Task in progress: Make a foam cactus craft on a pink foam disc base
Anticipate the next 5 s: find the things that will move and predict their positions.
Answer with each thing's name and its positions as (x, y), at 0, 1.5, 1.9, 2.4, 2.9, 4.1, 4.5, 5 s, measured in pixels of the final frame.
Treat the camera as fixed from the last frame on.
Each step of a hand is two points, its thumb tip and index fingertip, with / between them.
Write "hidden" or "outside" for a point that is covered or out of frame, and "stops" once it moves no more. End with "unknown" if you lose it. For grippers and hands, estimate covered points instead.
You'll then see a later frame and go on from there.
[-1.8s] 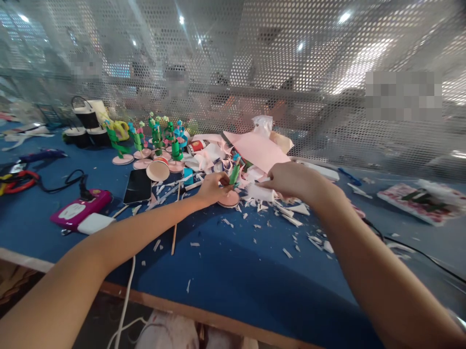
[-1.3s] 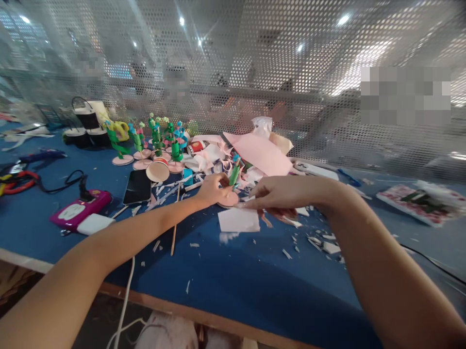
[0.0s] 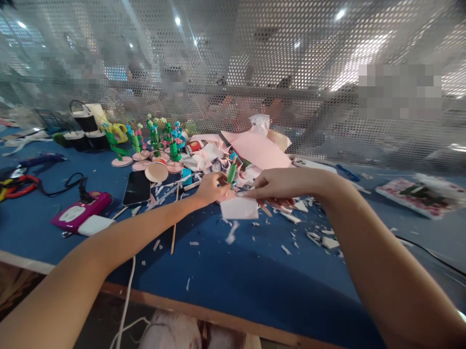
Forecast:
small white paper sheet: (240, 208) (257, 187) (250, 196) (240, 211) (260, 184) (249, 199) (244, 203) (246, 211)
right hand: (244, 190)/(270, 202) (246, 183)/(273, 196) (244, 188)/(272, 202) (245, 192)/(270, 207) (251, 180)/(279, 196) (245, 187)/(278, 202) (247, 188)/(276, 201) (244, 195)/(274, 209)

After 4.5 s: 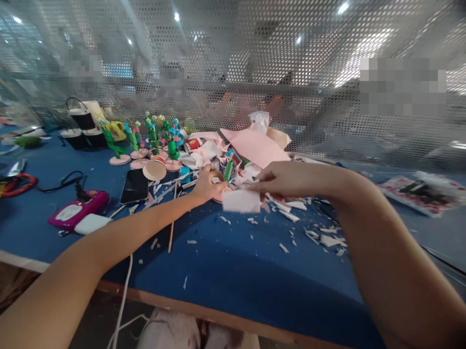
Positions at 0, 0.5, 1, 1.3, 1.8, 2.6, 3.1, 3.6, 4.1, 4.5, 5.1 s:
small white paper sheet: (241, 201) (243, 209) (247, 200) (250, 195) (267, 181) (239, 202) (244, 190) (246, 186) (228, 215) (230, 216) (247, 190)

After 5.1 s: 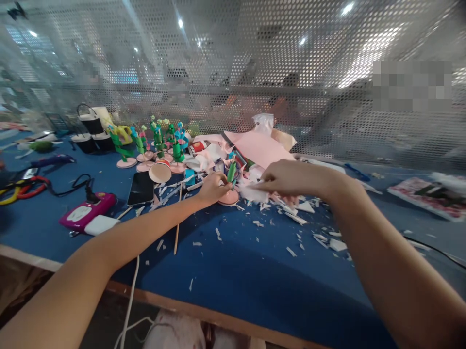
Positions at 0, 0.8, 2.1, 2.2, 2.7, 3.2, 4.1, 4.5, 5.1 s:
small white paper sheet: (253, 192) (233, 209) (256, 185) (262, 180) (236, 212) (254, 184) (261, 182) (253, 189) (243, 196)
right hand: (248, 189)/(277, 199) (240, 194)/(263, 205) (251, 185)/(276, 195) (253, 182)/(278, 191) (238, 191)/(265, 201) (247, 184)/(272, 193) (255, 182)/(279, 192) (249, 186)/(276, 197) (248, 191)/(271, 202)

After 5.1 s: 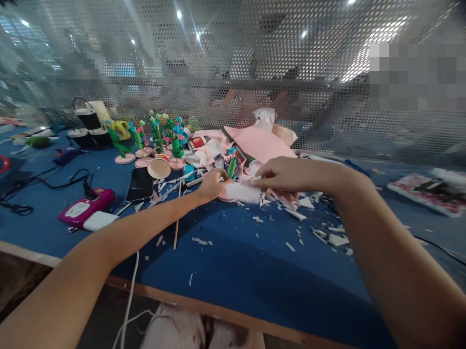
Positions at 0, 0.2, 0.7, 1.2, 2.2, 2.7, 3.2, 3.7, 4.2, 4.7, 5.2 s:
small white paper sheet: (243, 193) (243, 199) (238, 229) (250, 194) (236, 216) (250, 193) (235, 217) (267, 191) (232, 214) (262, 176) (233, 216)
right hand: (248, 188)/(271, 199) (248, 191)/(272, 204) (243, 206)/(268, 217) (250, 190)/(272, 200) (242, 196)/(265, 208) (241, 191)/(264, 200) (243, 196)/(269, 205) (250, 192)/(276, 202) (239, 193)/(264, 204) (252, 181)/(270, 191) (243, 196)/(265, 205)

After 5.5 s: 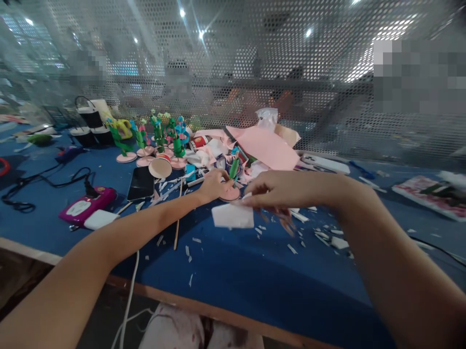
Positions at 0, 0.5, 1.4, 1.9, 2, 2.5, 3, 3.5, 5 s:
small white paper sheet: (233, 215) (254, 181) (242, 195) (232, 216) (244, 199) (231, 214) (263, 177) (253, 198) (249, 201)
right hand: (244, 196)/(266, 207) (245, 185)/(269, 193) (247, 185)/(262, 194) (246, 195)/(265, 204) (247, 190)/(265, 199) (241, 193)/(260, 203) (255, 175)/(270, 186) (249, 192)/(271, 206) (251, 186)/(275, 199)

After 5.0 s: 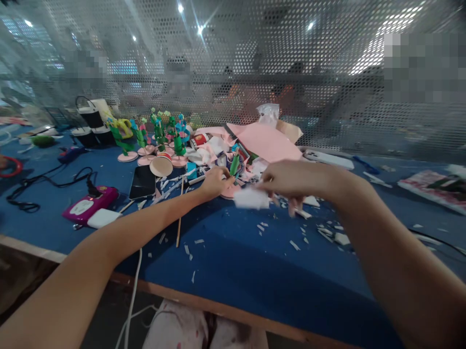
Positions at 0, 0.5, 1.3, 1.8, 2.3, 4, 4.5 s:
green foam cactus on pink disc base: (232, 177) (233, 176) (232, 166) (233, 169) (229, 169) (230, 176) (231, 180)
small white paper sheet: (251, 199) (261, 193) (274, 184) stops
left hand: (234, 179)/(230, 183) (233, 175)/(229, 180) (235, 165)/(229, 168) (239, 168)/(231, 166) (236, 164)/(233, 169) (234, 178)/(233, 172) (231, 183)/(232, 179)

